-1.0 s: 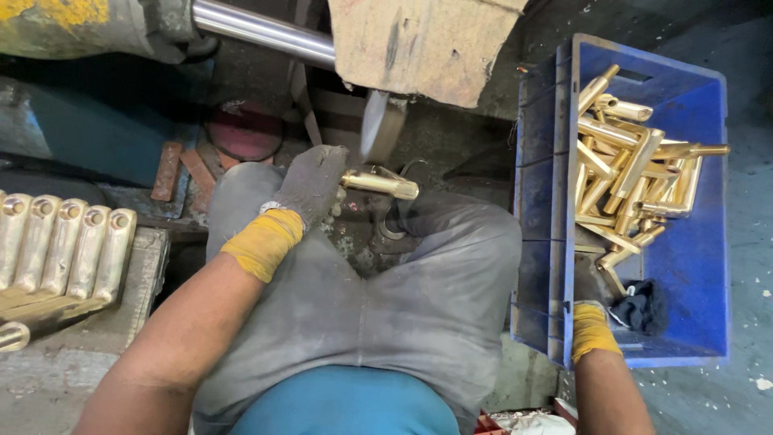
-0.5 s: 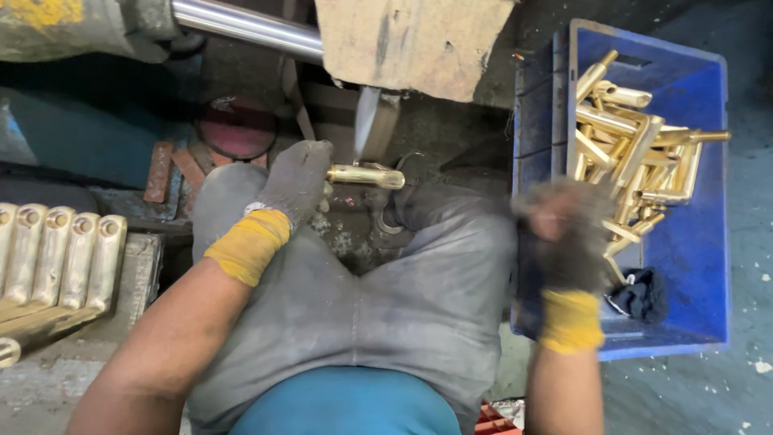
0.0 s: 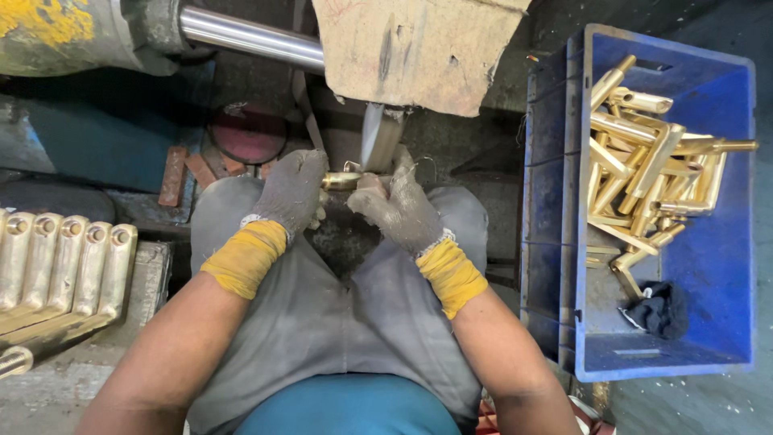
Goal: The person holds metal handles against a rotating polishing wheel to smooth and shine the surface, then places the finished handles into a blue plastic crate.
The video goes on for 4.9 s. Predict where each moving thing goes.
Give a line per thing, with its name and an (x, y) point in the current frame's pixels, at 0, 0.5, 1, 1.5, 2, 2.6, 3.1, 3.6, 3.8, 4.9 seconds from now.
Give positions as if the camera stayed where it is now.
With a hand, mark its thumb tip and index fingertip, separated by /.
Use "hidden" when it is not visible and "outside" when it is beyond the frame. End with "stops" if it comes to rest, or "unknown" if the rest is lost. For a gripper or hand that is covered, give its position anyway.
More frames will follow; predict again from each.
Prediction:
L-shaped brass handle: (345, 180) (353, 178) (356, 204) (345, 230) (342, 197) (347, 182) (350, 179) (359, 179) stops
reddish polishing compound piece: (370, 184) (411, 197) hidden hidden hidden hidden hidden hidden hidden hidden
left hand: (322, 154)/(328, 171) (320, 152)/(325, 173) (291, 181)/(310, 182) (269, 216)/(283, 198) (299, 189)/(291, 192) (312, 162)/(314, 174) (309, 182)/(308, 156) (319, 175)/(321, 157) (324, 180)/(323, 161) (327, 142)/(337, 189)
right hand: (356, 198)/(388, 143) (418, 166)/(436, 135) (592, 252)/(608, 249) (476, 208)/(485, 210) (343, 206)/(328, 181) (328, 178)/(315, 165) (331, 177)/(315, 170) (345, 187)/(335, 180) (352, 187)/(340, 184) (358, 193)/(348, 180)

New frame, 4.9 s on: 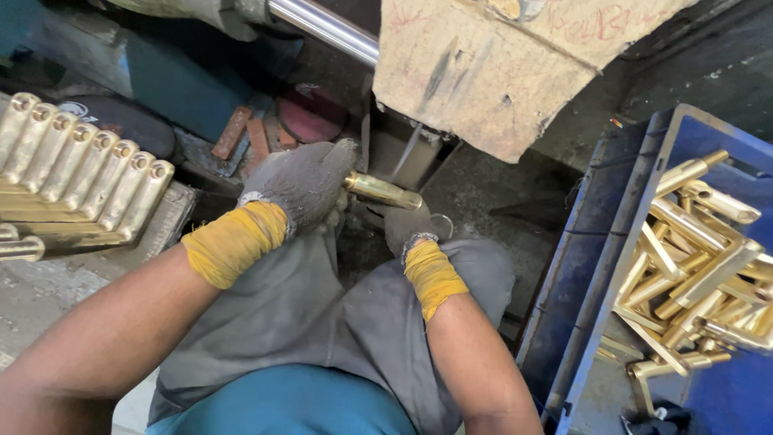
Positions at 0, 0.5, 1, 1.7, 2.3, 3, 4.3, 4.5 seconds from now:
L-shaped brass handle: (385, 191) (375, 183) (388, 190) (368, 184) (378, 186) (391, 196) (369, 186) (375, 188)
left hand: (352, 144)/(350, 192) (337, 135)/(339, 181) (351, 152)/(344, 179) (324, 140)/(336, 168) (334, 140)/(343, 185) (348, 152)/(346, 201) (320, 139)/(337, 165) (328, 137)/(341, 174)
right hand: (381, 201)/(376, 185) (361, 203)/(361, 183) (371, 209)/(380, 190) (362, 211)/(355, 188) (374, 212)/(366, 187) (386, 216)/(382, 207) (371, 212)/(362, 194) (378, 212)/(372, 196)

